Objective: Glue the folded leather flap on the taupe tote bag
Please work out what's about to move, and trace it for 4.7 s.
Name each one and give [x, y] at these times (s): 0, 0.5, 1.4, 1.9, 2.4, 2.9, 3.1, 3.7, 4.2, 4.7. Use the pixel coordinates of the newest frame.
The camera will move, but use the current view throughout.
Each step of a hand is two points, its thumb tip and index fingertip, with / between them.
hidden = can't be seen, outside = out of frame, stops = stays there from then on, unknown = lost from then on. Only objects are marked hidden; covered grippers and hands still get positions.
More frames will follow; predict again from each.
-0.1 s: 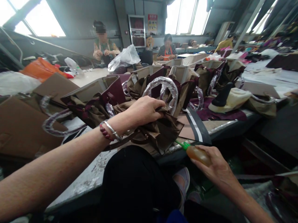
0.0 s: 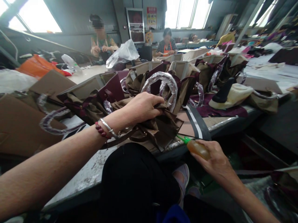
taupe tote bag with plastic-wrapped handles: [151, 121] [153, 123] [149, 126] [148, 128] [147, 130] [154, 121] [157, 122] [157, 126] stops
glue bottle with green nozzle: [197, 148] [194, 157] [193, 153] [189, 164] [186, 165] [190, 158] [193, 155] [194, 161] [195, 158] [190, 165]
left hand: [160, 112]/[161, 110] [158, 113]/[160, 113] [155, 117]/[156, 116] [155, 118]/[156, 116] [155, 120]/[156, 117] [161, 106]/[159, 105] [165, 110]/[161, 109] [163, 121]/[161, 116] [163, 123]/[162, 119] [165, 125]/[162, 121]
right hand: [195, 154]/[196, 144] [192, 160]/[192, 149] [190, 157]/[191, 146] [188, 167]/[188, 157] [185, 168]/[185, 157] [187, 161]/[188, 150] [191, 159]/[192, 148] [192, 164]/[192, 155] [192, 161]/[193, 152] [188, 168]/[188, 158]

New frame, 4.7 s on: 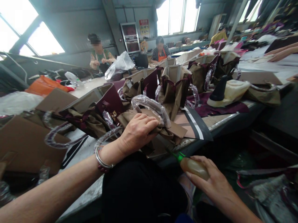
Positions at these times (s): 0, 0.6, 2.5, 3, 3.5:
glue bottle with green nozzle: [193, 167] [193, 167] hidden hidden [193, 183]

